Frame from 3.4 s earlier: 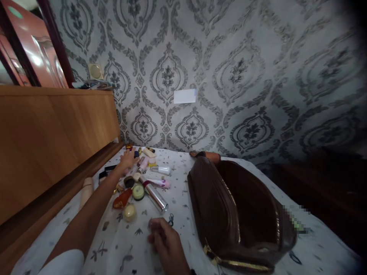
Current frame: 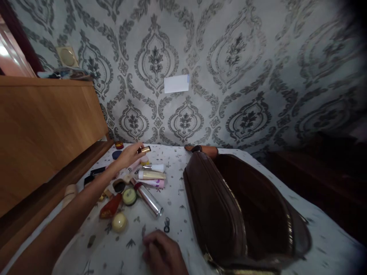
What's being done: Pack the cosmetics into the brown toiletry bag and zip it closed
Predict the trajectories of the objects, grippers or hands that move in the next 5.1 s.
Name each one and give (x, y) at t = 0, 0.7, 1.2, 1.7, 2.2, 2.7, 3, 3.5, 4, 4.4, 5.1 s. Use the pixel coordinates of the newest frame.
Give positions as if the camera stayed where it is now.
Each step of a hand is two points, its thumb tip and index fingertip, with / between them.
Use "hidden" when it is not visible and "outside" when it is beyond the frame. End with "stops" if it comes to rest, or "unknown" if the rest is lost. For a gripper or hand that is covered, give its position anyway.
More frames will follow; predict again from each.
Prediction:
gold and black cosmetic tube: (144, 150) (153, 232) (154, 236) (153, 235) (153, 235) (153, 235) (154, 234) (153, 236) (154, 240) (155, 237) (157, 233)
left hand: (145, 153)/(144, 151) (147, 233)/(149, 218) (146, 235)/(145, 230) (139, 227)/(141, 226) (143, 229)/(143, 227) (144, 229)/(142, 227) (145, 232)/(143, 219) (144, 230)/(143, 229) (146, 237)/(145, 235) (143, 235)/(147, 226) (145, 228)/(147, 219)

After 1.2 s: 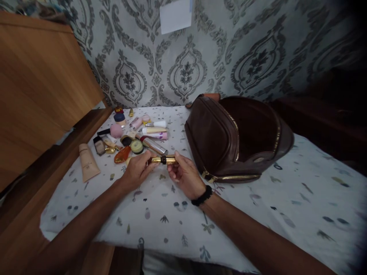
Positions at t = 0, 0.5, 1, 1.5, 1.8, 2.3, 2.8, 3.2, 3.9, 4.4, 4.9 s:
gold and black cosmetic tube: (163, 160) (162, 159) (162, 159) (163, 159) (163, 159) (163, 160) (164, 161) (164, 160) (165, 156) (162, 154) (185, 128)
left hand: (157, 162)/(155, 162) (151, 157)/(152, 160) (154, 159)/(154, 160) (154, 159)/(153, 160) (156, 160)/(153, 155) (155, 159)/(154, 161) (157, 162)/(156, 163) (155, 161)/(157, 156) (156, 155)/(156, 153) (153, 153)/(151, 149) (182, 118)/(173, 118)
right hand: (173, 151)/(170, 161) (173, 153)/(168, 158) (173, 153)/(168, 158) (173, 153)/(169, 158) (174, 152)/(168, 157) (174, 153)/(169, 158) (174, 153)/(168, 159) (176, 148)/(168, 157) (177, 149)/(168, 150) (173, 163)/(164, 154) (169, 172)/(156, 171)

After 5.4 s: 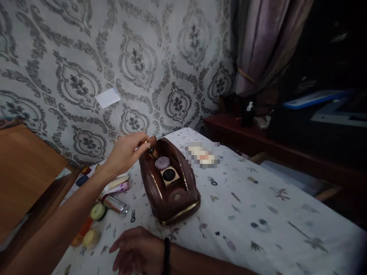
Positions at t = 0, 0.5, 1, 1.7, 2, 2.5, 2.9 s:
gold and black cosmetic tube: (151, 150) (153, 155) (156, 156) (154, 155) (156, 161) (158, 167) (150, 157)
left hand: (148, 143)/(149, 145) (149, 151)/(152, 149) (151, 151)/(151, 150) (152, 154)/(151, 152) (154, 157)/(154, 156) (154, 162)/(155, 160) (148, 153)/(151, 150)
right hand: (119, 248)/(111, 251) (119, 242)/(112, 250) (119, 243)/(111, 251) (119, 240)/(111, 249) (119, 238)/(111, 248) (120, 235)/(112, 248) (122, 242)/(114, 248)

